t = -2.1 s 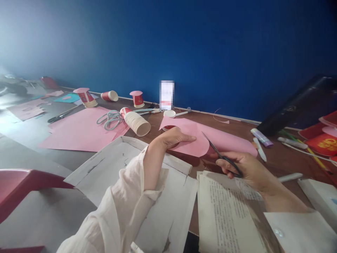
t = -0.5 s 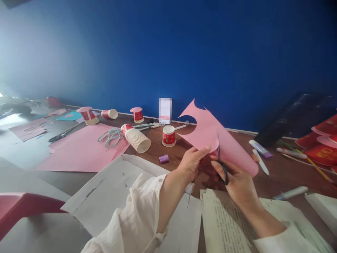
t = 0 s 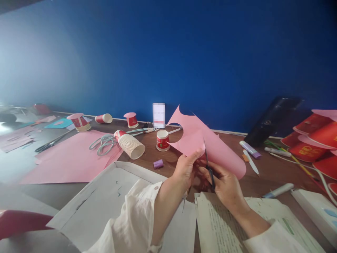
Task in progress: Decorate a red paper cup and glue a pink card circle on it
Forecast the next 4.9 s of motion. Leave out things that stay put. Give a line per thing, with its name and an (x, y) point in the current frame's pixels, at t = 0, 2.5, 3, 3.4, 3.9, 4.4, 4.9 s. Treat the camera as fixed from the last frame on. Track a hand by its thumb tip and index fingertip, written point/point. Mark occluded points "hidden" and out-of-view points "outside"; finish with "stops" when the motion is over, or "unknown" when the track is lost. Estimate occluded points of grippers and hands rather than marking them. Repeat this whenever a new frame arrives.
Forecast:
pink card sheet with cutouts: (204, 141) hidden hidden hidden (219, 156) stops
right hand: (200, 169)/(197, 162) (206, 169)/(204, 167) stops

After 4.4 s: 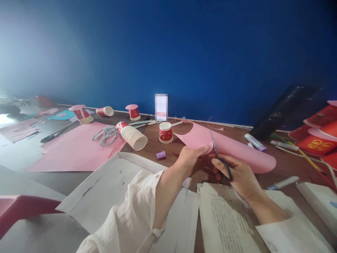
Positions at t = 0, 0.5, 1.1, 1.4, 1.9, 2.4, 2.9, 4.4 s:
pink card sheet with cutouts: (223, 147) (224, 147) (223, 147) (225, 146) (226, 147) (229, 148) (231, 148) (234, 147)
left hand: (212, 145)/(209, 151) (212, 145)/(207, 150) (210, 144)/(206, 147) (202, 137)/(200, 140) (197, 136)/(196, 138) stops

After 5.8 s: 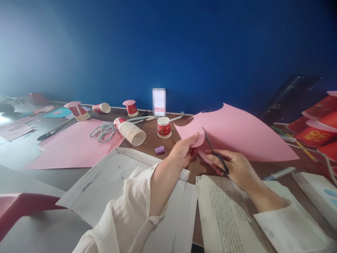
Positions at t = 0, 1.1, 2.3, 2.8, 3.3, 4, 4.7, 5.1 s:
pink card sheet with cutouts: (233, 134) (225, 128) (222, 128) (222, 130) stops
left hand: (199, 132)/(195, 137) (202, 135)/(198, 140) (201, 135)/(197, 139) (202, 136)/(198, 139) stops
right hand: (206, 157)/(203, 151) (207, 156)/(207, 158) (207, 157)/(205, 153) (208, 156)/(206, 152) (209, 156)/(208, 153) (209, 155)/(207, 151) (211, 154)/(207, 151) (212, 153)/(207, 151)

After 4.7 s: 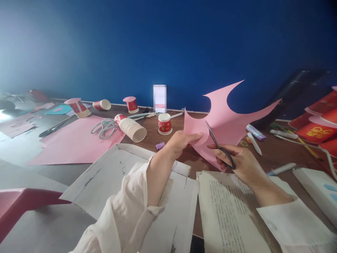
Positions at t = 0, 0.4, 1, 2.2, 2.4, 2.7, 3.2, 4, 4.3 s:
pink card sheet with cutouts: (222, 126) (221, 125) (221, 125) (220, 127) (218, 129) (218, 132) stops

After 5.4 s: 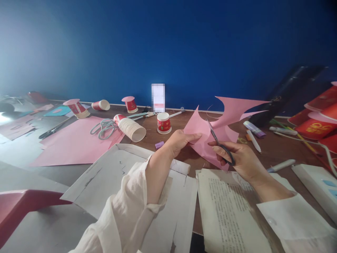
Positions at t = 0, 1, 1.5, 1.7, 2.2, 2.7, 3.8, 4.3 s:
pink card sheet with cutouts: (217, 130) (213, 133) (213, 134) (214, 134) (213, 134) (213, 134) (212, 133) (210, 134)

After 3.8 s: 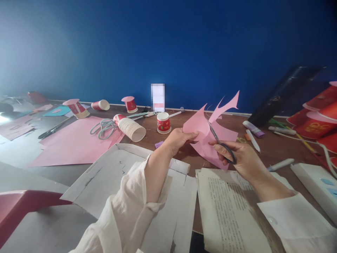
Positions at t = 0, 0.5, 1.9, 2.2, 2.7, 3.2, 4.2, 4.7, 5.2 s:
left hand: (202, 131)/(197, 135) (201, 130)/(198, 134) (204, 132)/(198, 134) (203, 133)/(198, 133) (203, 133)/(198, 134) (202, 131)/(197, 133) (200, 128)/(194, 133) (198, 128)/(193, 133) (198, 126)/(190, 132)

